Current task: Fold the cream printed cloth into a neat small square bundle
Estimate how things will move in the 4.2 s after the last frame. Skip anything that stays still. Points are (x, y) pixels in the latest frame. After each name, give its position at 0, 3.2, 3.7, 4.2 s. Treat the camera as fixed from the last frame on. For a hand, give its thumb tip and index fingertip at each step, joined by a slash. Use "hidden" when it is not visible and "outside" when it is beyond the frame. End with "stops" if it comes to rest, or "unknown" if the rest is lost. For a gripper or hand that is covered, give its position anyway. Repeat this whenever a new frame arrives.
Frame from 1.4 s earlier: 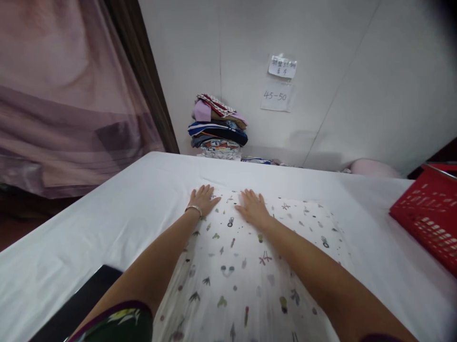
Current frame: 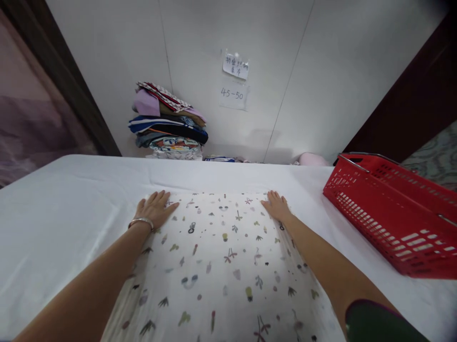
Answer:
cream printed cloth: (223, 264) (255, 339) (249, 330) outside
left hand: (177, 203)/(169, 193) outside outside outside

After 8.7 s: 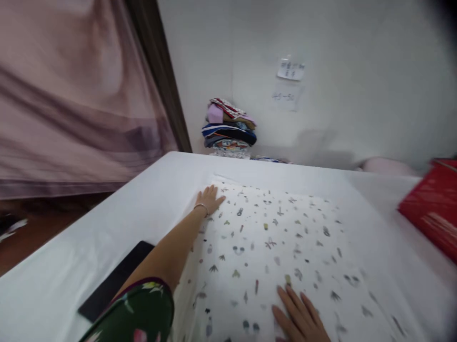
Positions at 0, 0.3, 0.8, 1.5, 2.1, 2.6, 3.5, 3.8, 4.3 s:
cream printed cloth: (268, 252) (266, 257) (261, 249) (258, 248) (255, 255) (249, 257) (246, 248) (245, 248) (248, 253)
left hand: (223, 196)/(217, 188) (226, 205)/(223, 193) (226, 215)/(223, 201) (228, 214)/(224, 200) outside/(331, 325) outside outside outside outside
right hand: (278, 334)/(271, 307) (303, 327)/(290, 291) (309, 205)/(314, 196) (332, 259)/(333, 238) outside outside outside outside outside

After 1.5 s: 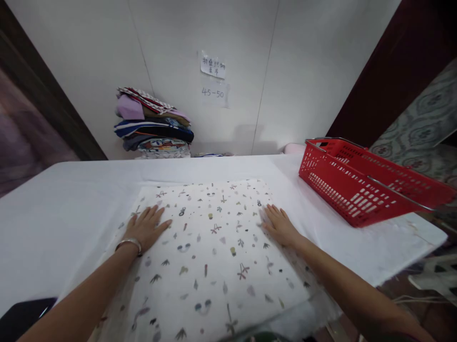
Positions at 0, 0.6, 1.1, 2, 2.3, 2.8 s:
cream printed cloth: (207, 242) (201, 249) (195, 254) (191, 247) (190, 247) (192, 251)
left hand: (168, 222)/(163, 208) (268, 290)/(264, 270) (310, 296)/(307, 287) (313, 265)/(311, 258) (318, 268)/(315, 261) (320, 276)/(317, 270)
right hand: (264, 224)/(264, 209) (325, 266)/(319, 256) (326, 275)/(321, 265) (316, 274)/(323, 280) (320, 274)/(323, 278) (329, 275)/(328, 268)

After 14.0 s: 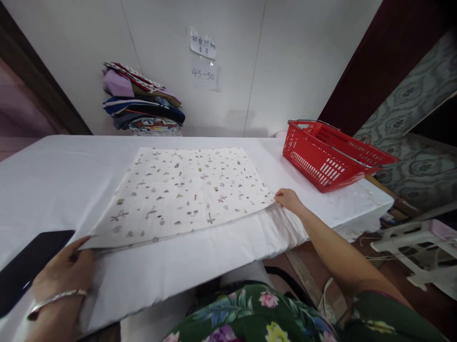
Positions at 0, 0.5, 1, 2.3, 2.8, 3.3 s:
right hand: (275, 197)/(276, 198) (273, 201)/(275, 202) (272, 203)/(275, 205) (275, 202)/(273, 195) (264, 186)/(261, 182) (241, 177)/(244, 168)

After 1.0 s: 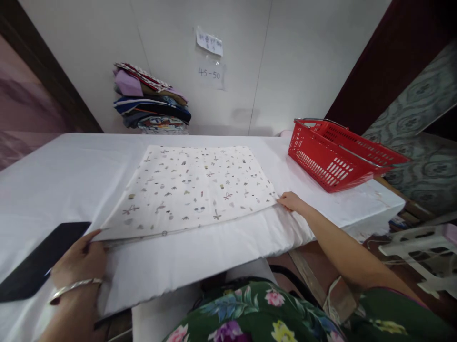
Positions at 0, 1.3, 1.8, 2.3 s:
left hand: (99, 239)/(99, 232) (222, 226)/(225, 216) (263, 223)/(261, 208) (263, 226)/(260, 208)
right hand: (277, 202)/(281, 203) (281, 200)/(278, 193) (269, 184)/(267, 180) (246, 175)/(250, 166)

